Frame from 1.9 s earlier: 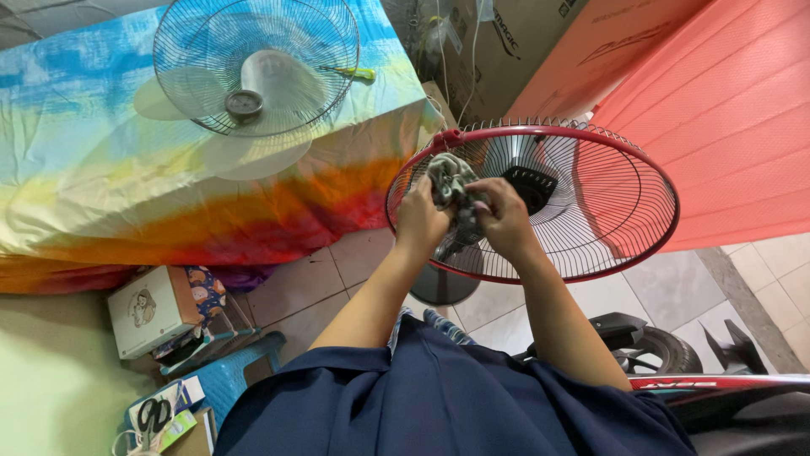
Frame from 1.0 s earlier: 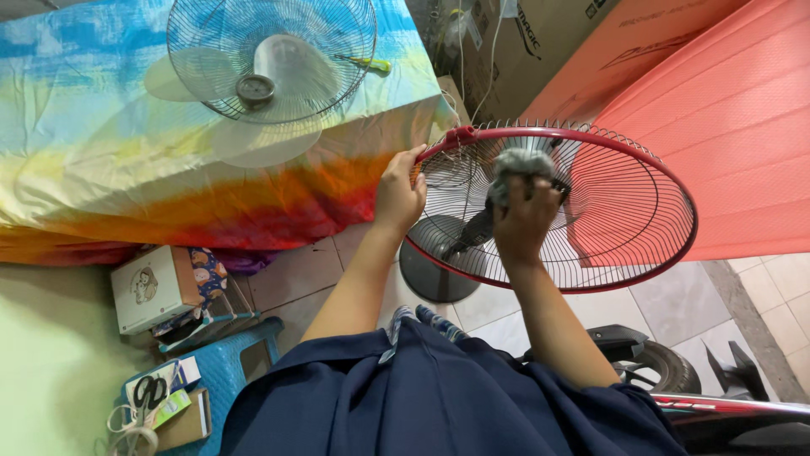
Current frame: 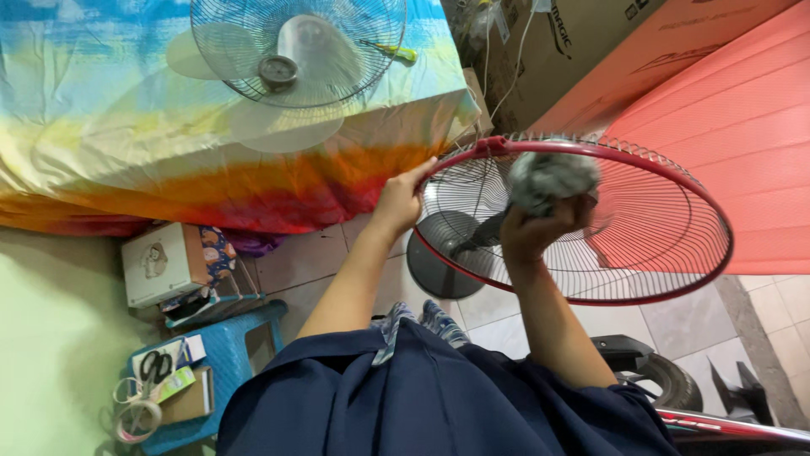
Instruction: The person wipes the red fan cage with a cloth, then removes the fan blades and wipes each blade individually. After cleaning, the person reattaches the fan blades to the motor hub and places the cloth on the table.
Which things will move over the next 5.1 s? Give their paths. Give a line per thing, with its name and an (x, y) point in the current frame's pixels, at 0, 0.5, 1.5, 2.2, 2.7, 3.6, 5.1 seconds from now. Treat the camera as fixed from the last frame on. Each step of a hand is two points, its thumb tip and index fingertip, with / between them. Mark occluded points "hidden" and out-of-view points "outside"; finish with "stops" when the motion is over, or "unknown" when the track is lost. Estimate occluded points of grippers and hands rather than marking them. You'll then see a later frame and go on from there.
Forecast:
grey cloth: (552, 180) (443, 187) (353, 147) (308, 133) (230, 115) (221, 139) (297, 186)
translucent three-blade fan propeller: (277, 73) (277, 73) (277, 73) (297, 93) (278, 45) (298, 123) (261, 273)
left hand: (424, 183)/(437, 154) (417, 197)/(437, 158) (305, 156)/(297, 141) (273, 140)/(262, 140) (201, 82)/(215, 80) (210, 90)/(226, 94) (173, 221)/(192, 218)
right hand: (520, 191)/(545, 181) (437, 220)/(433, 200) (359, 185)/(360, 157) (316, 154)/(314, 111) (242, 146)/(216, 102) (220, 175)/(215, 132) (310, 185)/(303, 120)

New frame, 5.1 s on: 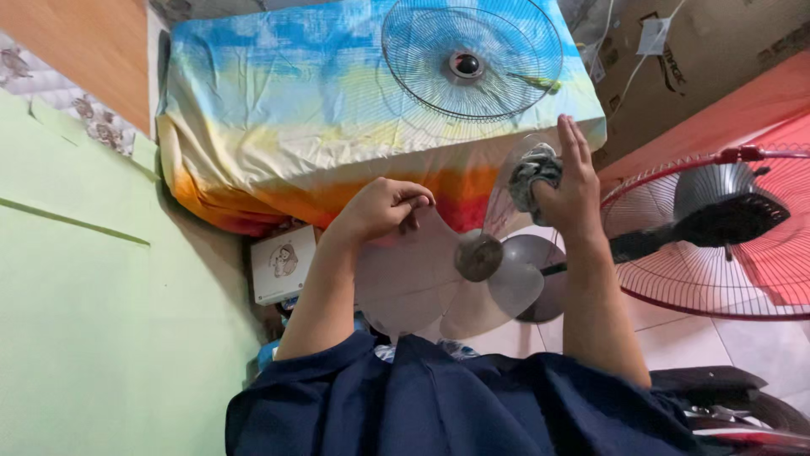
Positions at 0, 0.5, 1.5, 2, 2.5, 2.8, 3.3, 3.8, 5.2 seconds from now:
grey cloth: (535, 180) (425, 169) (410, 101) (563, 99) (572, 145) (508, 169) (521, 213) (643, 247) outside
translucent three-blade fan propeller: (477, 256) (391, 185) (414, 190) (501, 184) (513, 205) (540, 210) (552, 232) (585, 266) (638, 266)
standing fan with red cage: (719, 234) (719, 234) (719, 234) (719, 234) (719, 234) (719, 234) (719, 234) (719, 234) (703, 236)
left hand: (422, 203)/(432, 202) (392, 180)/(390, 146) (374, 123)/(388, 117) (469, 134)/(475, 127) (521, 137)/(512, 145) (516, 125)/(500, 135) (538, 152)/(521, 165) (623, 213)/(603, 208) (679, 218)/(650, 211)
right hand: (545, 180)/(563, 123) (429, 156)/(432, 141) (407, 127)/(411, 83) (556, 113)/(580, 67) (565, 161)/(592, 122) (499, 197)/(505, 161) (514, 235)/(522, 211) (624, 255)/(653, 241) outside

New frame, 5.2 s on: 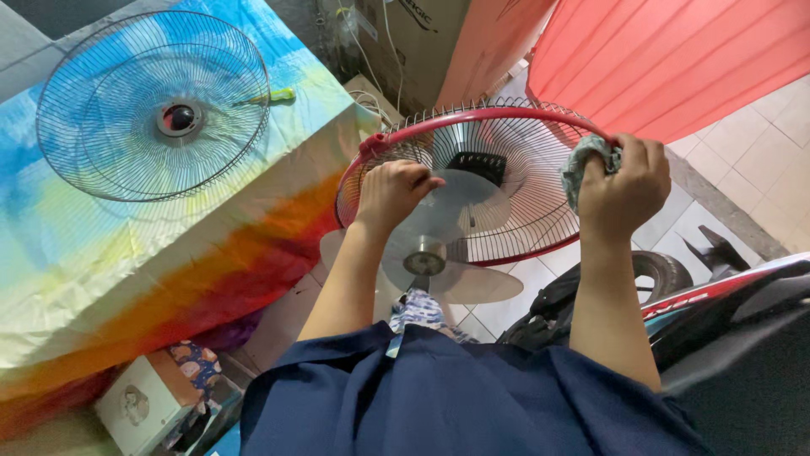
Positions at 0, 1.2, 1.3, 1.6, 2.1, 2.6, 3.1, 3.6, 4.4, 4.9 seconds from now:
grey cloth: (587, 167) (419, 181) (393, 198) (409, 167) (332, 187) (375, 195) (434, 214) (474, 240) (483, 261) (446, 236)
translucent three-blade fan propeller: (424, 258) (432, 222) (438, 224) (385, 256) (346, 267) (370, 269) (423, 220) (440, 249) (406, 303) (333, 312)
standing fan with red cage: (481, 184) (463, 138) stops
left hand: (443, 184)/(420, 186) (384, 143)/(388, 157) (372, 141)/(376, 161) (330, 160)/(342, 178) (315, 194)/(323, 193) (326, 205)/(323, 208) (343, 186)/(345, 203) (340, 197)/(347, 218) (303, 220)/(306, 240) (238, 226)/(241, 241)
right hand: (600, 156)/(611, 149) (416, 203)/(431, 171) (391, 225)/(389, 194) (381, 189)/(429, 153) (313, 215)/(320, 175) (363, 203)/(388, 172) (411, 234)/(436, 202) (467, 253)/(493, 234) (477, 265)/(497, 251) (461, 242)/(468, 200)

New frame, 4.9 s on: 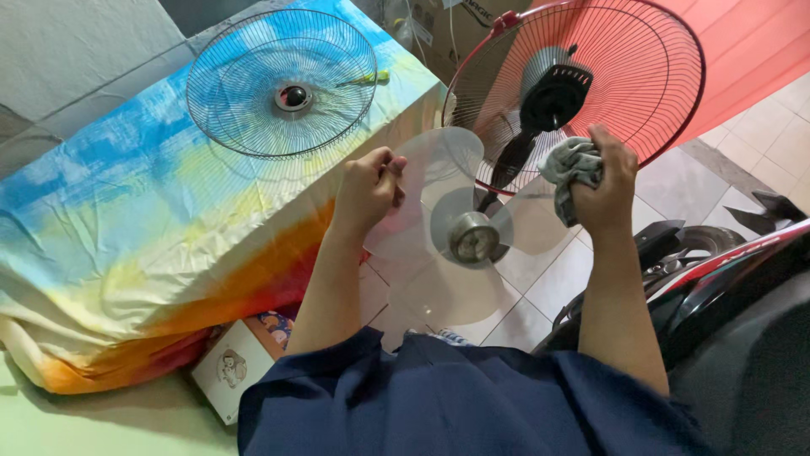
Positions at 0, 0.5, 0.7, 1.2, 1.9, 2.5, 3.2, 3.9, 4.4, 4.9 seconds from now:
grey cloth: (570, 171) (520, 179) (517, 173) (482, 178) (538, 148) (456, 162) (469, 159) (491, 187) (504, 188) (499, 152)
translucent three-blade fan propeller: (472, 238) (451, 228) (451, 223) (454, 225) (441, 235) (467, 249) (464, 228) (496, 197) (488, 177) (485, 205)
left hand: (403, 159)/(400, 175) (466, 192)/(466, 170) (473, 191)/(481, 179) (455, 160)/(466, 153) (436, 162)/(450, 163) (444, 212)/(455, 171) (438, 182)/(445, 188) (444, 170)/(453, 174) (389, 155)/(407, 157) (421, 190)/(433, 193)
right hand: (583, 176)/(595, 136) (525, 177)/(544, 164) (527, 176)/(543, 156) (483, 204)/(488, 174) (518, 167)/(551, 133) (463, 178)/(471, 141) (456, 196)/(469, 153) (489, 215)/(491, 186) (504, 206)/(516, 181) (485, 179)/(491, 148)

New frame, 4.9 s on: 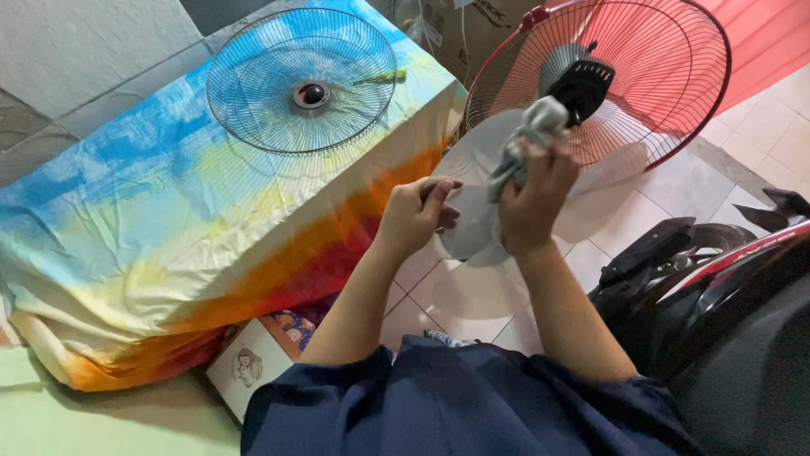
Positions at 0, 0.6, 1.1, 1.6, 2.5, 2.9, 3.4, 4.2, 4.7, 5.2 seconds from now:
grey cloth: (528, 143) (497, 173) (528, 179) (521, 165) (532, 141) (533, 128) (506, 151) (507, 162) (529, 159) (483, 180)
translucent three-blade fan propeller: (513, 196) (493, 193) (461, 218) (461, 204) (446, 207) (433, 198) (401, 179) (424, 208) (429, 217) (459, 218)
left hand: (448, 182)/(458, 185) (389, 156)/(418, 170) (373, 159)/(391, 170) (460, 202)/(461, 176) (443, 187)/(440, 175) (427, 180)/(426, 166) (388, 163)/(382, 152) (443, 183)/(443, 160) (414, 170)/(421, 161) (440, 178)/(433, 178)
right hand: (513, 171)/(521, 139) (500, 191)/(505, 162) (541, 168)/(534, 138) (536, 156)/(539, 144) (533, 157)/(535, 119) (526, 148)/(547, 103) (511, 168)/(509, 140) (522, 151)/(510, 129) (528, 149)/(527, 131) (504, 166)/(492, 145)

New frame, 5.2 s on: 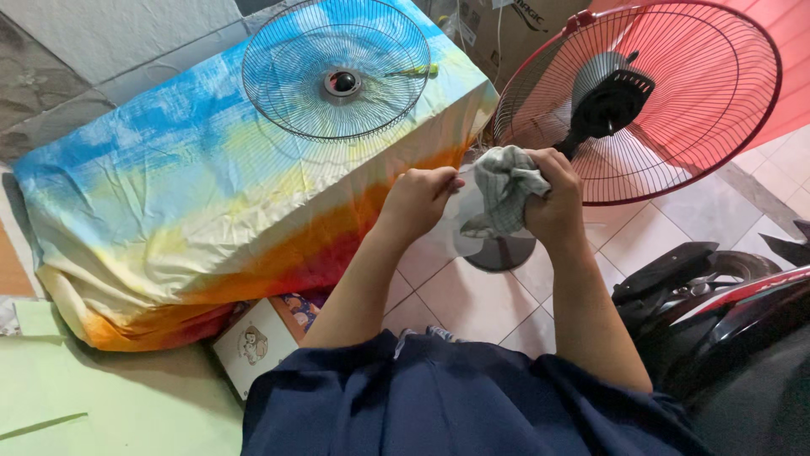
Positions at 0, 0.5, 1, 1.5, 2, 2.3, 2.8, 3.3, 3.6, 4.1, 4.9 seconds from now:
grey cloth: (506, 187) (447, 221) (435, 226) (517, 193) (478, 159) (454, 174) (506, 142) (519, 135) (511, 151) (479, 148) (397, 220)
translucent three-blade fan propeller: (478, 223) (524, 181) (472, 185) (468, 230) (477, 209) (461, 208) (492, 222) (534, 219) (532, 225) (495, 229) (390, 198)
left hand: (463, 181)/(456, 181) (441, 154)/(448, 159) (395, 167)/(373, 133) (421, 179)/(403, 178) (428, 165)/(429, 177) (418, 165)/(432, 169) (458, 165)/(468, 175) (502, 164)/(500, 173) (507, 186)/(501, 187) (452, 199)/(450, 200) (321, 215)/(332, 205)
right hand: (529, 176)/(520, 154) (457, 235)/(448, 200) (446, 259)/(439, 206) (522, 194)/(515, 173) (477, 203)/(467, 178) (465, 195)/(472, 160) (498, 159)/(518, 106) (522, 137)/(534, 88) (508, 146)/(521, 107) (490, 144)/(486, 112) (414, 221)/(398, 210)

